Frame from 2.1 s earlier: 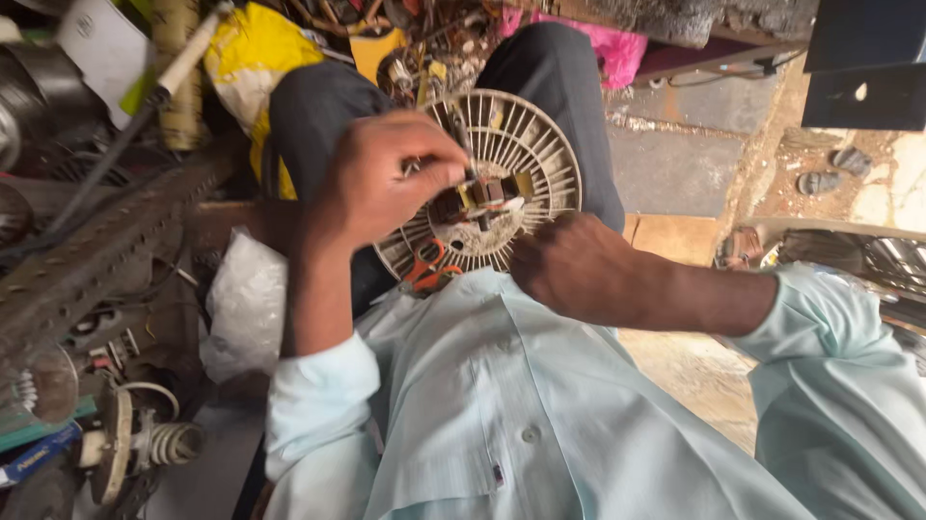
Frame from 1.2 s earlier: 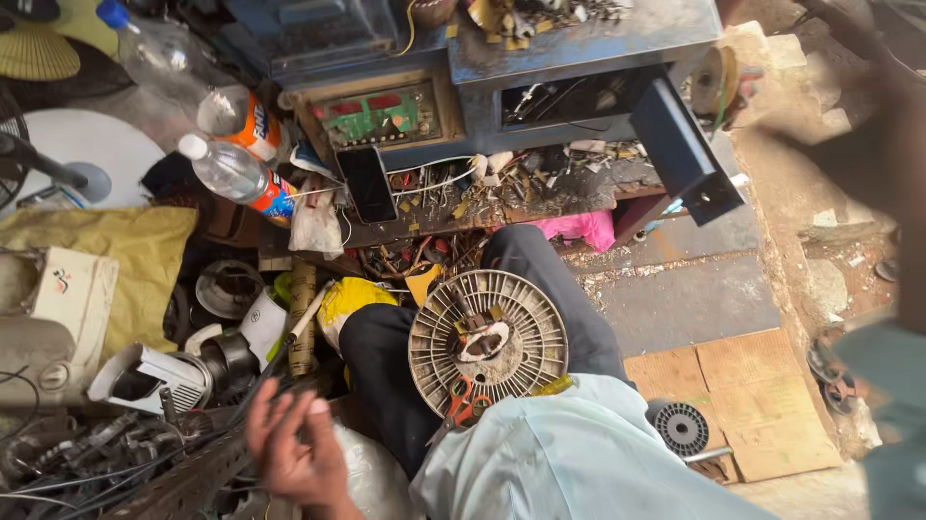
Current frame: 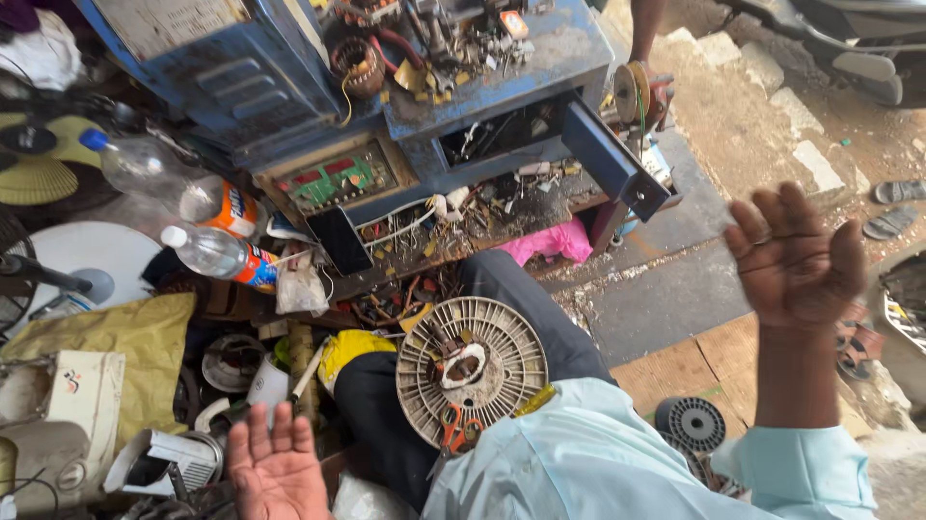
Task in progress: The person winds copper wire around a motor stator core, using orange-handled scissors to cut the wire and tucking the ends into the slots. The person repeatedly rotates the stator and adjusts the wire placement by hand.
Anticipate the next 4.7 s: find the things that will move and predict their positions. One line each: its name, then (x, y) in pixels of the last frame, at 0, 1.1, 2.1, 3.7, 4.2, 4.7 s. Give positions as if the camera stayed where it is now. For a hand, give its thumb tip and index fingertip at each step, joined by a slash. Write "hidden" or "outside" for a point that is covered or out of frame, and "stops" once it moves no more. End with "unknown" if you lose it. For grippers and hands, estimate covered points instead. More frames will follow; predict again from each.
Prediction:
motor stator core with shaft: (462, 363) (462, 363) (462, 363) (434, 347) (440, 354) (446, 348)
left hand: (253, 465)/(251, 433) (334, 336)/(254, 275) (422, 368)/(407, 341) (392, 312)/(388, 309) (414, 323)/(406, 321) (412, 317)/(409, 320)
right hand: (828, 238)/(777, 207) (640, 137)/(682, 48) (457, 307)/(428, 291) (456, 338)/(446, 333) (444, 304)/(458, 299) (448, 305)/(446, 304)

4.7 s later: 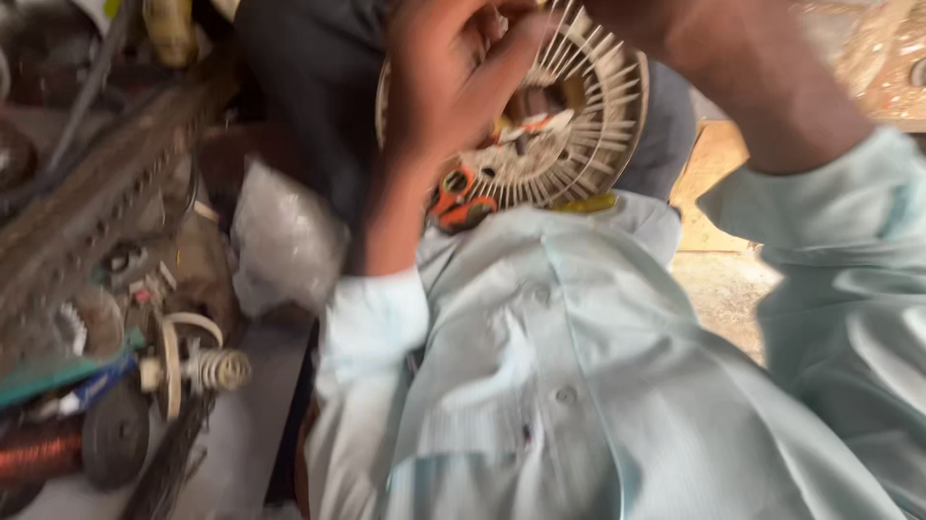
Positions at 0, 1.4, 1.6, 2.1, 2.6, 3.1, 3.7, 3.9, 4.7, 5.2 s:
motor stator core with shaft: (531, 110) (541, 111) (583, 115) (538, 103) (530, 130) (508, 156) (536, 181) (538, 121) (516, 129) (524, 123)
thin copper wire: hidden hidden (569, 22) (562, 32) (561, 163) hidden hidden hidden hidden hidden
left hand: (534, 41)/(523, 42) (548, 127)/(527, 85) (575, 128)/(560, 126) (539, 153)/(541, 128) (493, 103)/(494, 85) (497, 122)/(497, 104) (495, 122)/(480, 115) (507, 83)/(513, 64) (531, 159)/(499, 95) (502, 122)/(516, 94)
right hand: (571, 25)/(566, 19) (651, 149)/(638, 138) (592, 10)/outside (598, 27)/(598, 14) (601, 204)/(602, 191) (543, 218)/(560, 211) (542, 66)/(566, 58) (578, 187)/(590, 173) (636, 111)/(637, 109) (576, 221)/(573, 204)

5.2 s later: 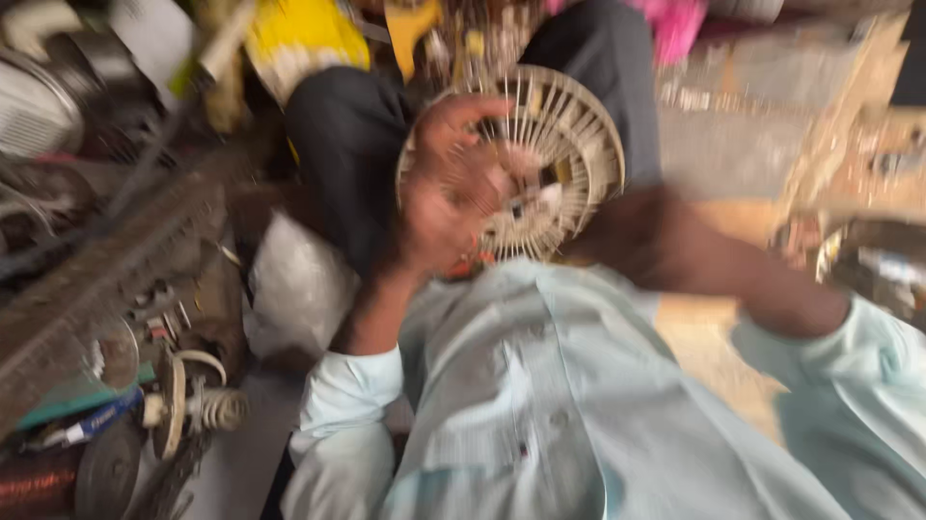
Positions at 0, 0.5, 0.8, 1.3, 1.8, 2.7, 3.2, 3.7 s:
motor stator core with shaft: (524, 182) (518, 171) (538, 177) (538, 177) (519, 176) (531, 167) (537, 176) (544, 177)
thin copper wire: hidden (540, 202) (514, 98) (538, 132) (575, 141) (573, 124) (562, 111) hidden
left hand: (505, 181)/(516, 158) (494, 137)/(494, 126) (531, 208)/(527, 204) (529, 207)/(529, 190) (542, 204)/(553, 190) (525, 112)/(524, 101) (543, 219)/(546, 204) (554, 154)/(544, 131)
right hand: (572, 265)/(569, 250) (563, 215)/(557, 183) (536, 84)/(534, 72) (558, 122)/(557, 109) (594, 136)/(595, 123) (598, 134)/(599, 130) (585, 56)/(582, 56) (667, 40)/(688, 24)

